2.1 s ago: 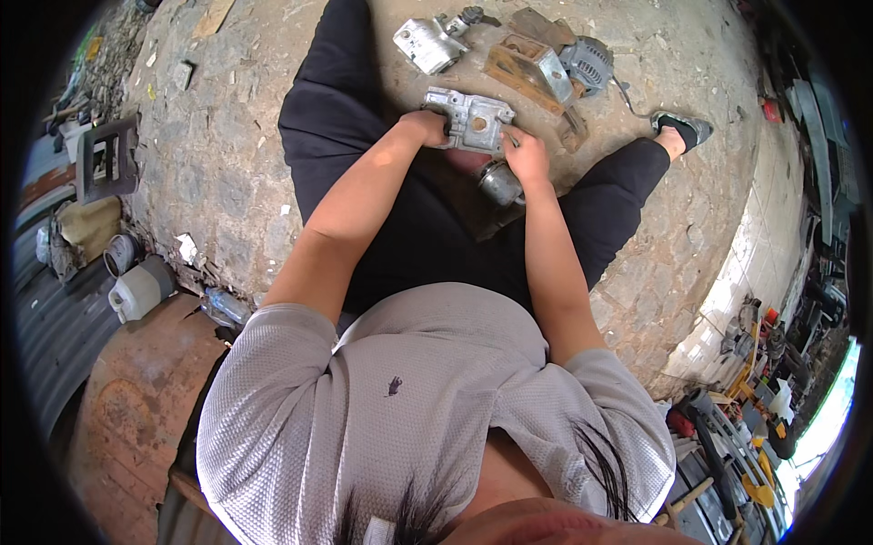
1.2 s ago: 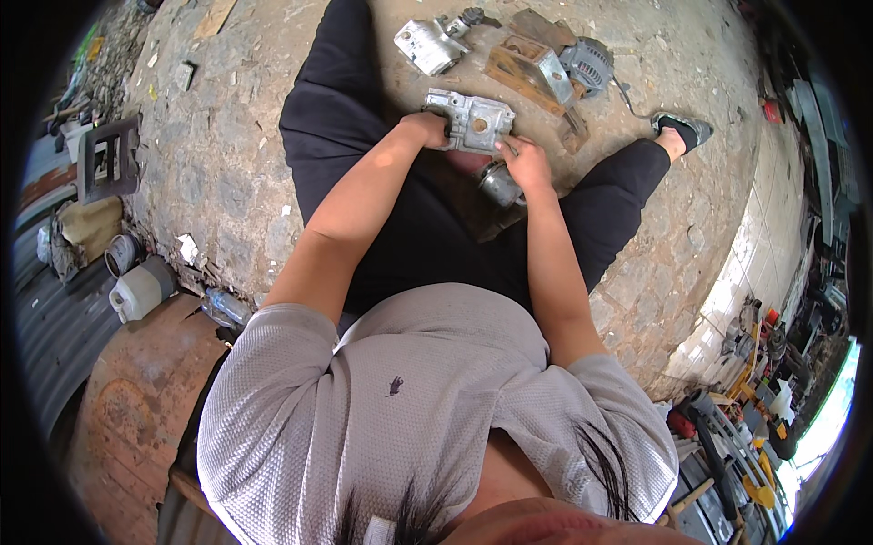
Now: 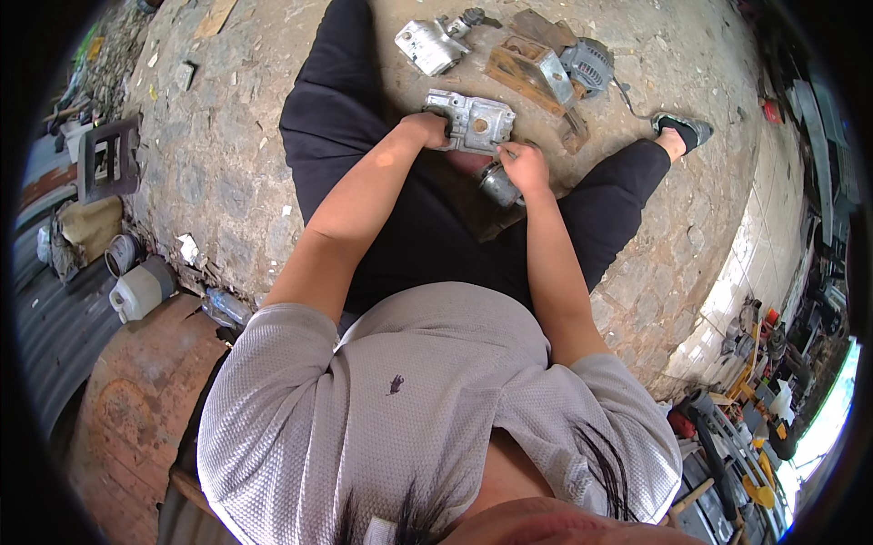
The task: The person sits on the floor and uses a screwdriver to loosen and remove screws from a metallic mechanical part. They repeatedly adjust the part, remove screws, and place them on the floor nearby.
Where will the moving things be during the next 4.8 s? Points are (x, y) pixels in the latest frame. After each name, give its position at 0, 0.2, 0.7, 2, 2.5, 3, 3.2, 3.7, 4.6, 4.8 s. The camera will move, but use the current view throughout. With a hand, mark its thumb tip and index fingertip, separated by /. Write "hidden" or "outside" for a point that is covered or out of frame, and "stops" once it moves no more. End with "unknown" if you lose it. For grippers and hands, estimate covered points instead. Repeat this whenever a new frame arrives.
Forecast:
right hand: (498, 147)/(504, 146) (498, 147)/(501, 146) (497, 144)/(498, 145) (488, 138)/(490, 136) stops

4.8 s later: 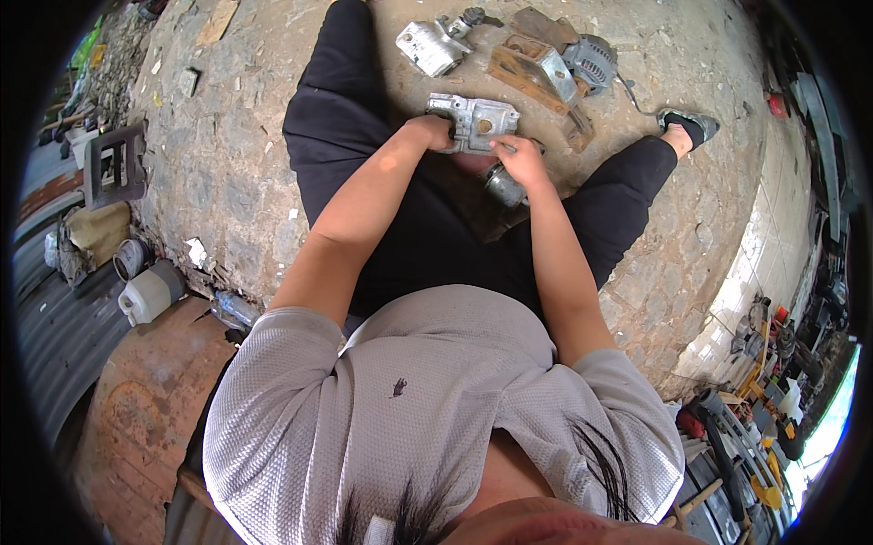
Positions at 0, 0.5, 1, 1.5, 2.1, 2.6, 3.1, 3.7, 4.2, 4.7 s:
thin metal screwdriver: (505, 144) (512, 143) (508, 145) (504, 149) (511, 147) (514, 141) (529, 131) (557, 129) (529, 139) (534, 139)
left hand: (453, 147)/(446, 130) (453, 147)/(447, 131) (452, 146)/(446, 132) (454, 146)/(446, 131) (454, 148)/(445, 131) (445, 93)/(442, 81) (440, 105)/(439, 96) (448, 105)/(436, 99) (452, 105)/(437, 94) (455, 108)/(437, 92)
right hand: (494, 144)/(494, 141) (497, 146)/(497, 143) (497, 146)/(498, 142) (500, 147)/(501, 143) (499, 152)/(499, 147) (502, 138)/(503, 134) (519, 121)/(522, 116) (541, 117)/(547, 115) (523, 134)/(527, 130) (524, 130)/(527, 132)

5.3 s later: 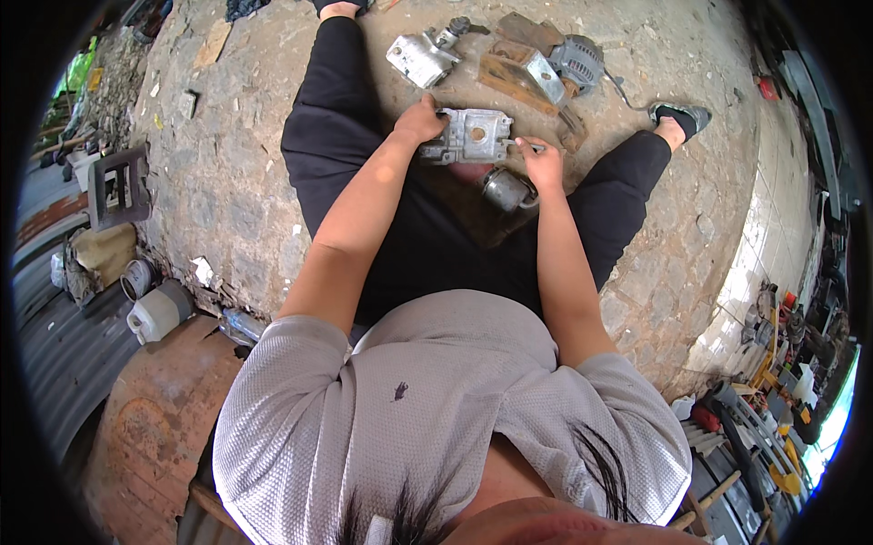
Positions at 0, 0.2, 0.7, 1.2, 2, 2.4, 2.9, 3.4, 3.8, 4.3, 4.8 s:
thin metal screwdriver: (528, 144) (552, 140) (531, 146) (549, 140) (543, 142) (558, 143) (542, 141) (557, 143) (546, 144) (558, 143) (554, 141)
right hand: (522, 138)/(526, 142) (543, 135)/(551, 139) (527, 140)/(531, 141) (536, 135)/(541, 139) (535, 137)/(540, 140) (551, 137)/(557, 141) (532, 135)/(541, 139) (543, 136)/(552, 139) (537, 139)/(544, 139) (546, 138)/(554, 139) (541, 137)/(552, 142)

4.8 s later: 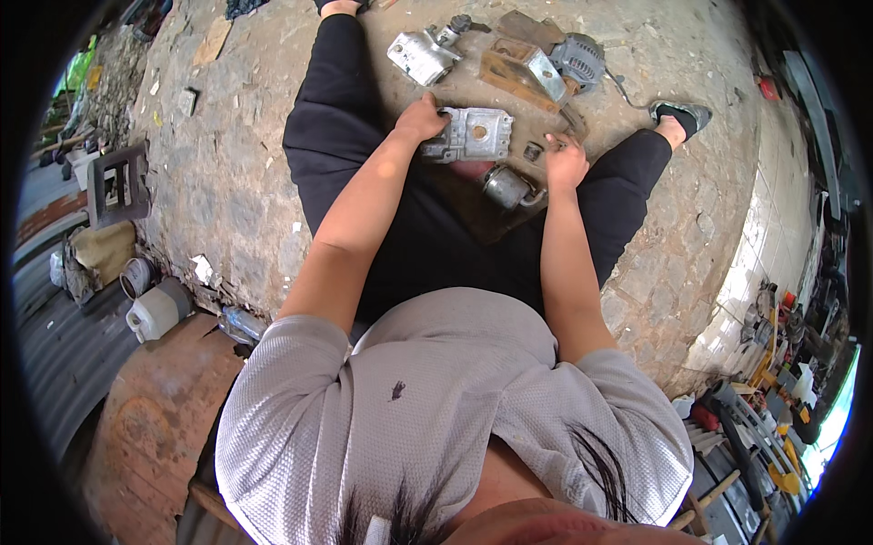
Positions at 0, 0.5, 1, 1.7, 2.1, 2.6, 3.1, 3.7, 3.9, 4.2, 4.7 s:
thin metal screwdriver: (557, 139) (560, 139) (557, 138) (534, 141) stops
right hand: (544, 135)/(554, 139) (548, 132)/(556, 135) (546, 133)/(553, 135) (527, 138)/(533, 139) (526, 138)/(531, 140) (523, 140)/(530, 140) (530, 143)/(536, 144) stops

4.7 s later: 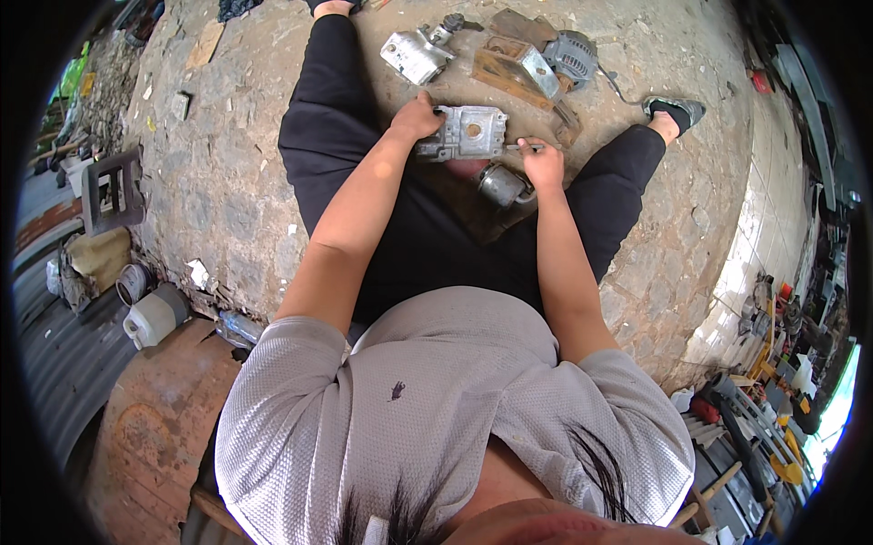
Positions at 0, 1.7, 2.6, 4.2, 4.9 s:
right hand: (519, 141)/(529, 143) (519, 137)/(531, 138) (519, 136)/(531, 136) (521, 128)/(532, 129) (520, 124)/(527, 125)

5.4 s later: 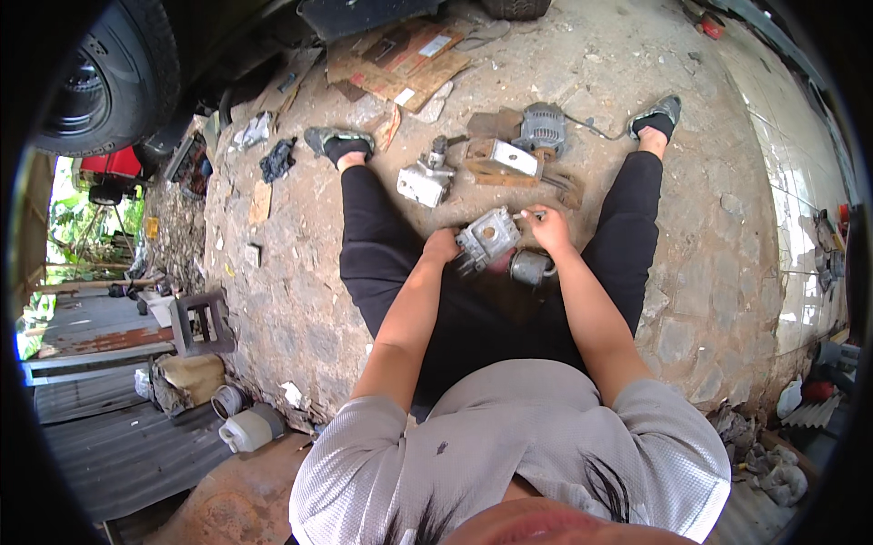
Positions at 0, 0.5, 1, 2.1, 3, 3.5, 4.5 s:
silver cast metal housing with round hole: (486, 238) (492, 221) (478, 231) (476, 243) stops
thin metal screwdriver: (531, 214) (549, 211) (537, 212) (518, 223) (509, 239) (512, 240) (518, 231)
left hand: (462, 248)/(459, 233) (464, 223)/(468, 211) (454, 263)/(462, 246) (452, 275)/(440, 253) (453, 275)/(440, 250) (454, 274)/(443, 248) (454, 273)/(446, 253)
right hand: (522, 211)/(530, 209) (540, 209)/(547, 210) (528, 211)/(534, 208) (511, 222)/(510, 218) (502, 234)/(505, 232) (504, 240)/(503, 234) (507, 234)/(507, 227)

